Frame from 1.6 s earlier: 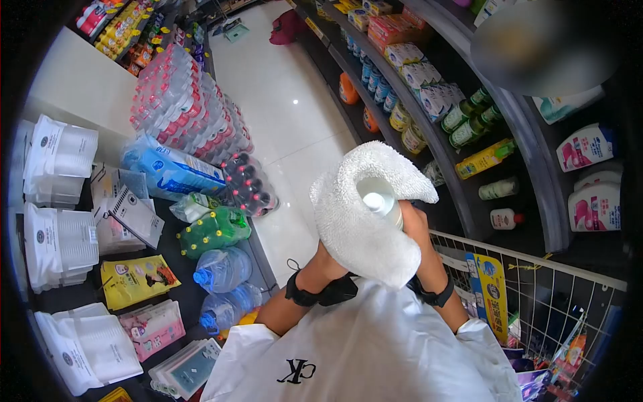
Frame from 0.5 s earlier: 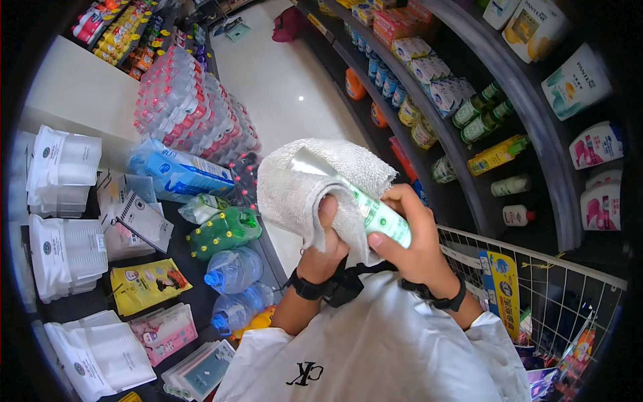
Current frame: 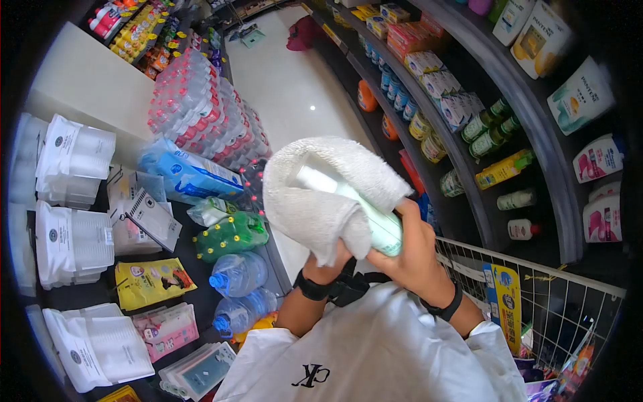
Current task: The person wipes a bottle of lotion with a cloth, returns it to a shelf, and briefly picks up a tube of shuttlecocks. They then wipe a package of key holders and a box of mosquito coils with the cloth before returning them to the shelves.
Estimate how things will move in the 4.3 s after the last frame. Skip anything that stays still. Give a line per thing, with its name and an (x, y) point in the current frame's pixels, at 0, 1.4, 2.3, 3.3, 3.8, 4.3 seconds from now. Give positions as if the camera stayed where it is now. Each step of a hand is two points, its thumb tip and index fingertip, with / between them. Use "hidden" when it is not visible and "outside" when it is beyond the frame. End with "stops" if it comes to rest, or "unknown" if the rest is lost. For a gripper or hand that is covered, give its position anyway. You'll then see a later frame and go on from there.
white cloth: (320, 209) (344, 253) (386, 247) (395, 241) (398, 235) (359, 253)
pale green lotion bottle: (357, 206) (346, 219) (444, 227) (423, 203) (424, 220) (424, 243)
left hand: (351, 227)/(344, 205) (385, 249)/(371, 208) (415, 264)/(415, 218) (411, 257)/(417, 224) (418, 248)/(420, 224) (390, 250)/(395, 232)
right hand: (368, 242)/(387, 201) (377, 263)/(390, 195) (435, 260)/(440, 207) (419, 180)/(422, 180) (418, 178)/(426, 185) (438, 222)/(419, 206)

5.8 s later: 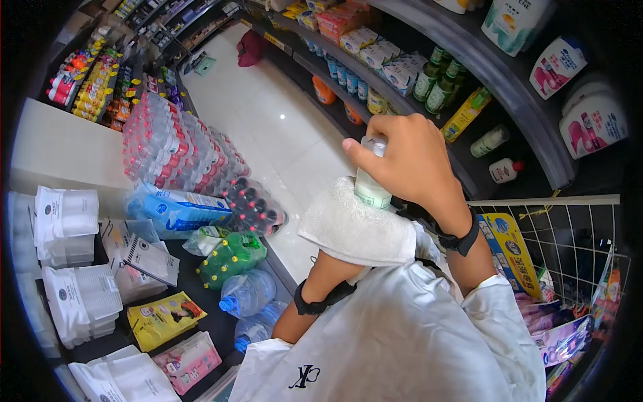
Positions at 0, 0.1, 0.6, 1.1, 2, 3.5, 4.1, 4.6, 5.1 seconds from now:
white cloth: (357, 231) (355, 234) (329, 256) (333, 242) (339, 242) (318, 203) (319, 207) (318, 209) (314, 217)
pale green lotion bottle: (373, 183) (373, 185) (355, 225) (368, 202) (386, 192) (485, 157) (489, 160) stops
left hand: (388, 244)/(383, 211) (384, 254)/(381, 220) (354, 243)/(339, 207) (355, 225)/(353, 204) (351, 253)/(350, 214) (321, 202)/(312, 186) (322, 207)/(318, 195) (320, 217)/(317, 201) (300, 235)/(295, 222)
right hand: (355, 148)/(380, 146) (349, 148)/(375, 144) (340, 221)/(339, 193) (365, 162)/(360, 155) (380, 135)/(386, 143) (482, 155)/(501, 142) (489, 157)/(505, 152) (492, 131)/(517, 126) (495, 135)/(507, 125)

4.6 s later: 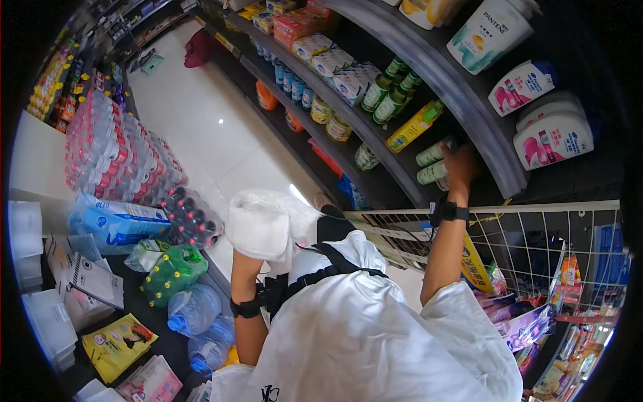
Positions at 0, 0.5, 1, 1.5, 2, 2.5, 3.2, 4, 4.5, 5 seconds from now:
white cloth: (265, 225) (260, 233) (273, 232) (324, 246) (329, 250) (343, 241) (331, 241) (308, 263) (303, 264) (309, 246)
pale green lotion bottle: (435, 153) (436, 145) (417, 198) (347, 229) (341, 238) (364, 221) (370, 202) (340, 251) (332, 234) (333, 195)
left hand: (268, 234)/(263, 217) (247, 253)/(241, 239) (254, 240)/(249, 224) (313, 228)/(337, 223) (307, 217)/(340, 212) (359, 249)/(355, 205) (341, 265)/(343, 234) (319, 253)/(316, 220) (316, 246)/(311, 206) (343, 241)/(330, 225)
right hand: (443, 143)/(467, 139) (445, 147)/(458, 138) (440, 203)/(450, 174) (348, 181)/(352, 176) (357, 178)/(349, 178) (358, 184)/(365, 187) (374, 130)/(375, 143) (361, 192)/(328, 198) (324, 158)/(332, 168) (325, 129)/(341, 141)

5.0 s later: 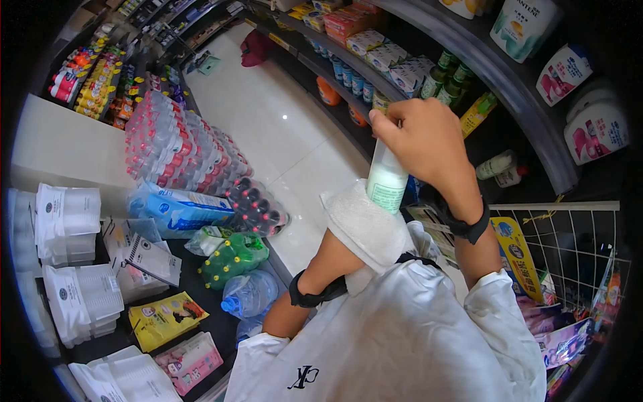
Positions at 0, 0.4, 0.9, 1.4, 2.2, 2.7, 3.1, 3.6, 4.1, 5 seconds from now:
white cloth: (364, 229) (366, 228) (367, 242) (367, 212) (360, 199) (316, 214) (307, 222) (309, 217) stops
pale green lotion bottle: (388, 181) (375, 193) (412, 204) (391, 172) (438, 182) (481, 147) (487, 140) stops
left hand: (396, 226)/(385, 210) (389, 227)/(389, 200) (382, 236)/(384, 198) (392, 231)/(395, 205) (343, 194)/(342, 191) (305, 198)/(308, 199) (291, 207)/(295, 203) (293, 205)/(296, 202) unknown
right hand: (377, 118)/(394, 130) (360, 152)/(377, 154) (431, 136)/(405, 140) (383, 122)/(392, 132) (471, 154)/(464, 144) (502, 143)/(493, 127) (503, 136)/(494, 122) (504, 138)/(494, 127) (501, 137)/(496, 126) (499, 159)/(504, 141)

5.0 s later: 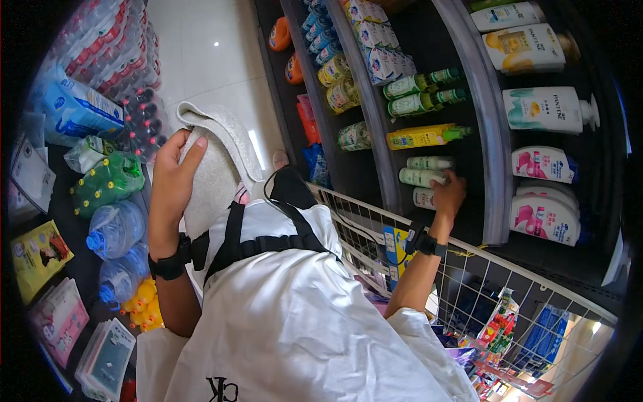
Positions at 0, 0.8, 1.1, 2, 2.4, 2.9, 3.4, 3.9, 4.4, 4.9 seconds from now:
white cloth: (216, 163) (212, 158) (185, 154) outside outside hidden hidden hidden hidden hidden
pale green lotion bottle: (422, 178) (420, 167) (413, 163) (413, 163) hidden hidden hidden hidden hidden hidden
left hand: (203, 139)/(209, 138) (199, 134)/(204, 134) (174, 128)/(178, 119) outside unknown
right hand: (434, 184)/(446, 172) (430, 172)/(444, 159) (411, 143)/(416, 138) unknown

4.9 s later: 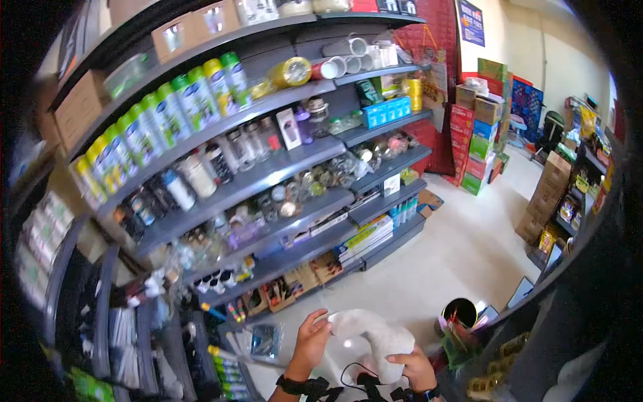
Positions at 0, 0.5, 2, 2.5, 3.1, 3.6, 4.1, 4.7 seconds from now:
white cloth: (377, 340) (390, 241) (410, 144) (415, 147) (422, 148) stops
pink shuttlecock tube: (323, 70) (323, 70) (340, 86) (350, 83) (361, 82) (367, 73) (372, 69) (360, 64)
left hand: (333, 326)/(328, 314) (339, 234)/(341, 235) (384, 79)/(377, 71) (400, 81)/(392, 74) (413, 83)/(399, 77) (410, 70)/(402, 60) (411, 65)/(394, 55) (368, 73)/(362, 62)
right hand: (386, 360)/(384, 337) (407, 241)/(403, 234) (419, 141)/(410, 141) (423, 145)/(413, 145) (430, 144)/(421, 145) stops

